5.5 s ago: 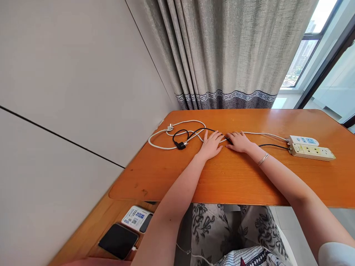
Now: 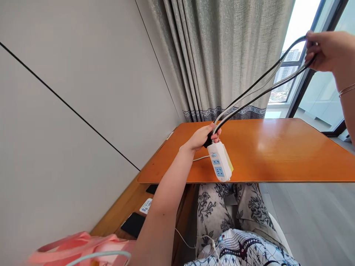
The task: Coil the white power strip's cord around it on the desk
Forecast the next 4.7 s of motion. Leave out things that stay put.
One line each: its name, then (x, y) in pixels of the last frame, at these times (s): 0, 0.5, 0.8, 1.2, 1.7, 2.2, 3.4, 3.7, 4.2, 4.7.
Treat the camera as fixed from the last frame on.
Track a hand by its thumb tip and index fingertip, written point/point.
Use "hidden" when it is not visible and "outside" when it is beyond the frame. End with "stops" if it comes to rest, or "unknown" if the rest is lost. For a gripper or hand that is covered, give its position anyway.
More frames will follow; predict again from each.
white power strip with white cord: (219, 162) (215, 153) (217, 149) (232, 157) (238, 164) (234, 166) (227, 161) (229, 159) (234, 159) (237, 160)
yellowed power strip with black cord: (229, 160) (228, 166) (227, 162) (223, 159) hidden hidden (237, 162) (237, 159) (241, 159) (249, 153)
left hand: (216, 121)/(219, 134) (202, 120)/(203, 130) (202, 122)/(204, 130) (230, 122)/(228, 135) (213, 124)/(232, 139) (238, 138)/(233, 145) (236, 138)/(231, 129) (241, 139)/(240, 134) (242, 137)/(240, 139) (232, 123)/(236, 131)
right hand: (303, 44)/(310, 51) (276, 122)/(276, 127) (271, 145)/(262, 145) (254, 149)/(249, 155) (229, 121)/(229, 122) (230, 123)/(229, 122) (237, 134)/(240, 136) (237, 128)/(240, 131) (234, 129)/(242, 132) (240, 120)/(236, 130)

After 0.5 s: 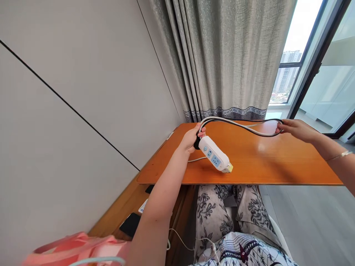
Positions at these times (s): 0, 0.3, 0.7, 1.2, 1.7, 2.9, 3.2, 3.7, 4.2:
white power strip with white cord: (214, 154) (216, 150) (232, 158) (237, 166) (234, 168) (226, 162) (229, 161) (234, 161) (237, 161)
yellowed power strip with black cord: (227, 167) (227, 163) (222, 160) hidden hidden (237, 163) (237, 160) (240, 160) (249, 155)
left hand: (201, 121)/(203, 131) (201, 122)/(204, 130) (230, 123)/(228, 136) (212, 125)/(232, 140) (238, 139)/(233, 146) (236, 140)/(231, 130) (241, 140)/(240, 135) (242, 139)/(240, 140) (232, 124)/(236, 132)
right hand: (276, 123)/(277, 129) (271, 146)/(263, 147) (254, 151)/(249, 157) (228, 122)/(229, 124) (230, 124)/(229, 123) (237, 135)/(240, 137) (237, 130)/(240, 132) (234, 130)/(242, 133) (240, 121)/(236, 131)

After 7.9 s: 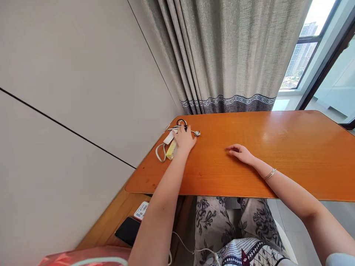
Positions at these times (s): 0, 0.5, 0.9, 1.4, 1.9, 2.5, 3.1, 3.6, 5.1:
yellowed power strip with black cord: (172, 149) (174, 147) (174, 147) (174, 147) (174, 147) (174, 147) (174, 147) (174, 147) (180, 142)
left hand: (195, 137)/(190, 127) (230, 151)/(235, 146) (230, 151)/(235, 146) (231, 152)/(235, 147) (230, 152)/(235, 147) (230, 152)/(235, 147) (231, 152)/(235, 147) (230, 152)/(235, 147) (187, 129)/(180, 120)

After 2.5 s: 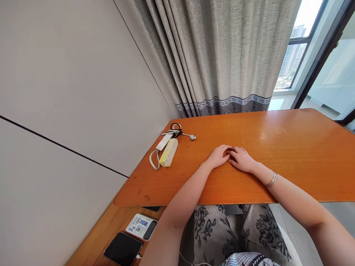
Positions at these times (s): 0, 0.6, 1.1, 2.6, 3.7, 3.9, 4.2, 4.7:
white power strip with white cord: (164, 142) (164, 142) (164, 142) (161, 142) (207, 146) stops
yellowed power strip with black cord: (169, 153) (169, 153) (169, 153) (175, 147) (205, 155) (204, 156) stops
left hand: (229, 155)/(233, 149) (229, 155)/(233, 149) (229, 155)/(233, 149) (183, 133)/(175, 123) (229, 142)/(232, 130) (228, 142)/(231, 131) (228, 143)/(230, 137) (231, 147)/(232, 137)
right hand: (229, 160)/(227, 154) (229, 160)/(227, 154) (229, 160)/(227, 154) (229, 161)/(226, 153) (236, 145)/(241, 127) (235, 145)/(235, 130) (234, 145)/(231, 138) (234, 147)/(235, 136)

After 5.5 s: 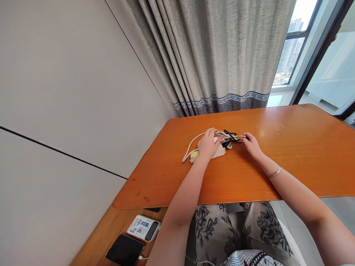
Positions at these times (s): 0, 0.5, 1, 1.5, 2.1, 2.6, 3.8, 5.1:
white power strip with white cord: (214, 140) (216, 141) (210, 141) (205, 141) stops
yellowed power strip with black cord: (211, 154) (211, 154) (210, 152) (207, 154) (200, 154) (214, 159) (221, 150) (223, 149)
left hand: (221, 136)/(218, 131) (224, 142)/(217, 141) (205, 137)/(205, 136) (226, 148)/(222, 146) (220, 146)/(221, 140) (222, 144)/(222, 145) (218, 104)/(223, 115) (196, 96)/(199, 114)
right hand: (241, 137)/(240, 137) (271, 124)/(272, 126) (277, 125)/(279, 126) (266, 125)/(265, 123) (253, 140)/(248, 131) (247, 135)/(252, 121) (223, 140)/(221, 137) (221, 144)/(224, 146)

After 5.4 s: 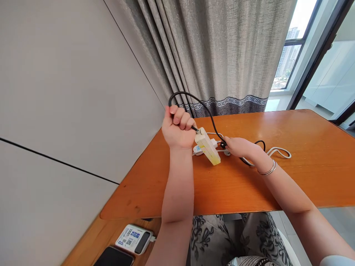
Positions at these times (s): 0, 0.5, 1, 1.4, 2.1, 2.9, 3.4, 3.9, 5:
yellowed power strip with black cord: (208, 147) (202, 147) (228, 162) (230, 165) (225, 165) (210, 152) (212, 154) (210, 149) (216, 166)
left hand: (166, 104)/(172, 115) (179, 97)/(188, 116) (228, 114)/(224, 131) (227, 113)/(226, 134) (201, 109)/(205, 124) (163, 103)/(174, 117) (179, 101)/(187, 120) (175, 100)/(194, 120) (242, 135)/(230, 148)
right hand: (227, 147)/(224, 145) (215, 150)/(218, 145) (231, 125)/(230, 122) (235, 118)/(232, 115) (240, 113)/(228, 122) (259, 102)/(252, 101) (240, 120)/(235, 114) (230, 136)/(230, 135) (229, 145)/(240, 136)

